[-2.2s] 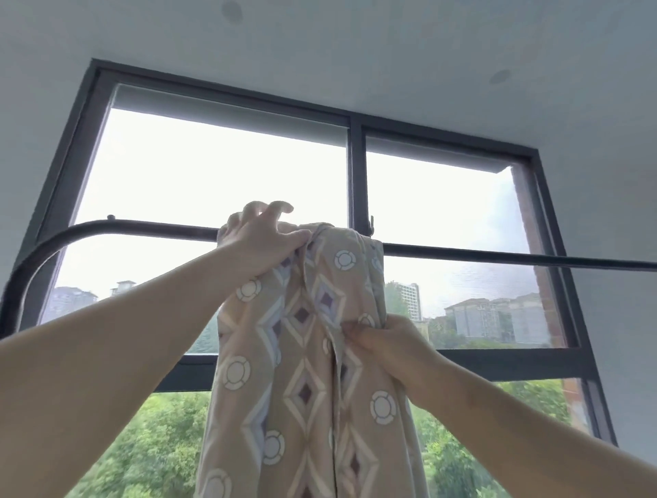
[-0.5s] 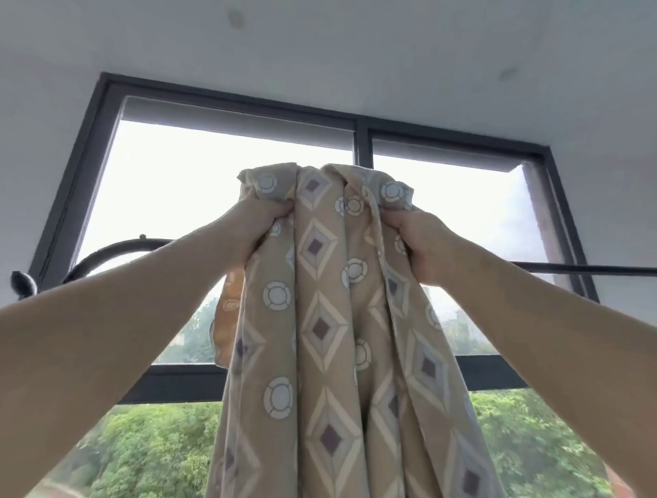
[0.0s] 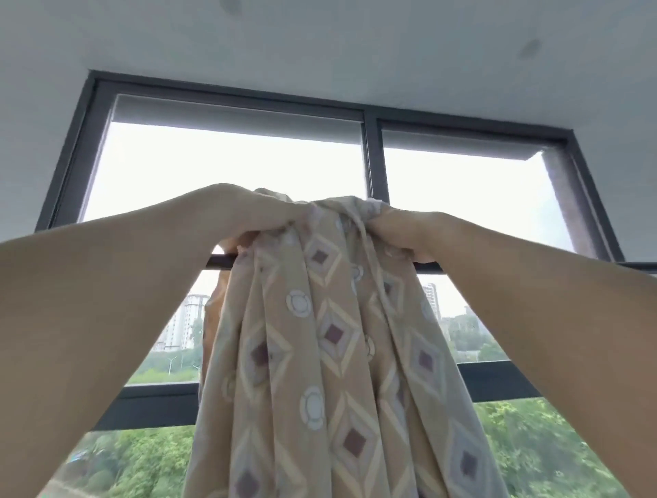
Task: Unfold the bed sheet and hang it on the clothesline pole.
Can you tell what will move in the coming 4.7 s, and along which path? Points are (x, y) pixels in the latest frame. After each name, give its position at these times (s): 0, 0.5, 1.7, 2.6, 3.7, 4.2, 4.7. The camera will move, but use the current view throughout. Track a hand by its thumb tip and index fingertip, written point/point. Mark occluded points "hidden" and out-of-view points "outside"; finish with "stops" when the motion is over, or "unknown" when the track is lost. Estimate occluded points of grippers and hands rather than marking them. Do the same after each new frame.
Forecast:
beige diamond-patterned bed sheet: (353, 378) (334, 378) (342, 493) (326, 362) (308, 452) (299, 352) (300, 376)

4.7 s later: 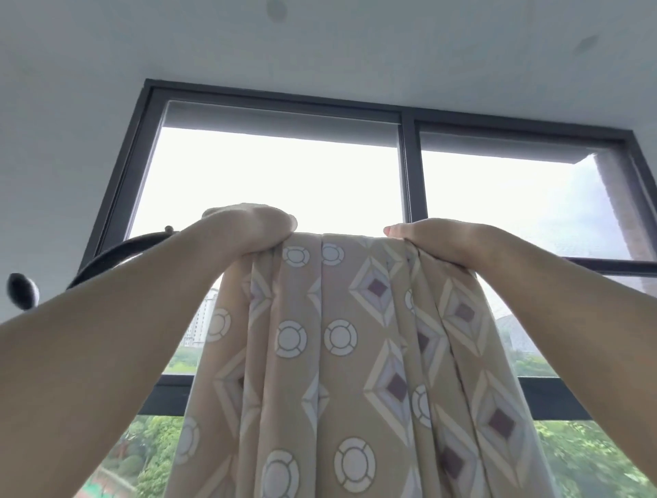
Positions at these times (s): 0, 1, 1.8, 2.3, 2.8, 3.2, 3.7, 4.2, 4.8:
beige diamond-patterned bed sheet: (349, 372) (344, 393) (357, 402) (355, 456) (356, 422) (360, 414) (388, 383) (383, 374) (391, 380)
left hand: (285, 224)/(276, 250) (285, 177)/(286, 200) unknown
right hand: (384, 228)/(388, 266) (414, 216)/(405, 230) (390, 224)/(396, 264) (398, 308)/(423, 250) (412, 292)/(430, 250) (432, 246)/(434, 256) (443, 235)/(453, 251) (428, 237)/(430, 248) (452, 236)/(458, 249)

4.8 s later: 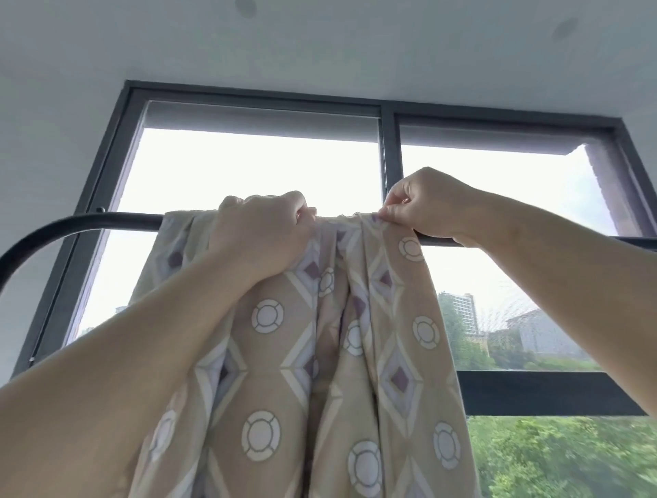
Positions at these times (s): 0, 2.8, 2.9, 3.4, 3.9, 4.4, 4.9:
beige diamond-patterned bed sheet: (303, 359) (455, 346) (458, 345) (495, 344) (608, 348) outside outside
left hand: (309, 195)/(304, 210) (484, 209)/(470, 235) (487, 206)/(467, 231) unknown
right hand: (373, 211)/(378, 224) (559, 220)/(569, 235) (567, 218)/(591, 231) (642, 198)/(624, 215) outside outside outside

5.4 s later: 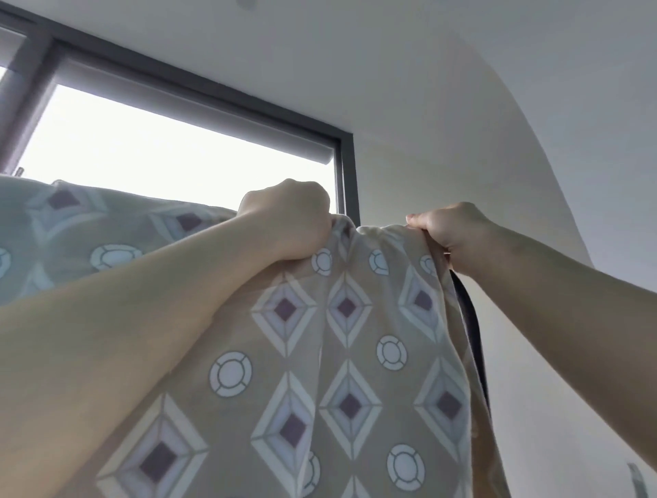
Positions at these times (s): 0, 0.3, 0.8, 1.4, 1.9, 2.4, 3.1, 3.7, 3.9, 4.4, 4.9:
beige diamond-patterned bed sheet: (277, 359) (270, 361) (310, 367) (330, 370) (352, 376) (316, 380) outside outside outside outside outside
left hand: (316, 210)/(307, 232) (306, 206)/(295, 231) (345, 215)/(328, 237) (352, 210)/(349, 233) (368, 223)/(379, 232) (335, 217)/(333, 222) outside unknown
right hand: (398, 223)/(406, 230) (382, 214)/(389, 224) (433, 255)/(436, 257) (492, 244)/(495, 242) (516, 270)/(511, 264) (380, 220)/(365, 235) outside outside outside outside outside

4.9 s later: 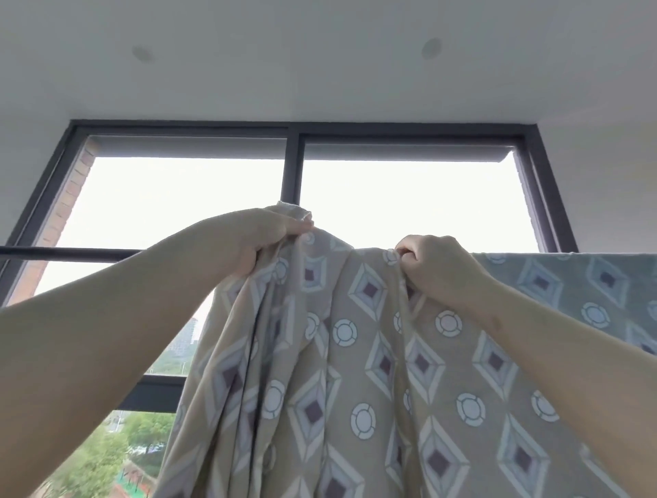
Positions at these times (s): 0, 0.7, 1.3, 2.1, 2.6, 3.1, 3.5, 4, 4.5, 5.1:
beige diamond-patterned bed sheet: (395, 375) (387, 366) (414, 380) (404, 386) (372, 385) (369, 373) (302, 374) (268, 377) (268, 375) (254, 378)
left hand: (316, 230)/(313, 238) (280, 209)/(283, 196) (307, 251)/(306, 221) (334, 240)/(333, 254) (288, 241)/(299, 252) (319, 238)/(319, 250) (247, 243)/(252, 248) (209, 267)/(193, 244) (174, 219)/(181, 226) (194, 247)/(176, 241)
right hand: (404, 250)/(393, 259) (498, 223)/(490, 229) (428, 253)/(418, 261) (429, 257)/(415, 266) (439, 254)/(429, 252) (408, 241)/(411, 261) (293, 244)/(295, 260) (295, 251)/(300, 264) (290, 246)/(295, 263) (253, 255)/(260, 265)

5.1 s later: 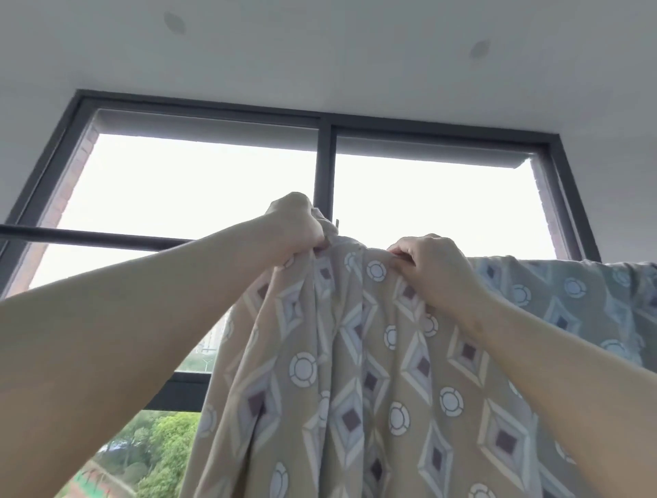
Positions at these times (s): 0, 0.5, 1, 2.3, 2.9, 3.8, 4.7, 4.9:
beige diamond-patterned bed sheet: (411, 380) (378, 373) (360, 351) (342, 367) (322, 365) (272, 368) (132, 367) (114, 374)
left hand: (324, 236)/(318, 229) (257, 221)/(276, 224) (247, 190)/(260, 184) (253, 216)/(252, 204) (206, 187)/(212, 196) (170, 219)/(187, 227) (25, 205)/(39, 217) (90, 216)/(102, 225)
right hand: (390, 248)/(388, 259) (390, 227)/(378, 227) (413, 222)/(403, 226) (351, 235)/(339, 246) (339, 231)/(332, 247) (314, 227)/(310, 239) (262, 225)/(264, 242) (176, 219)/(185, 232)

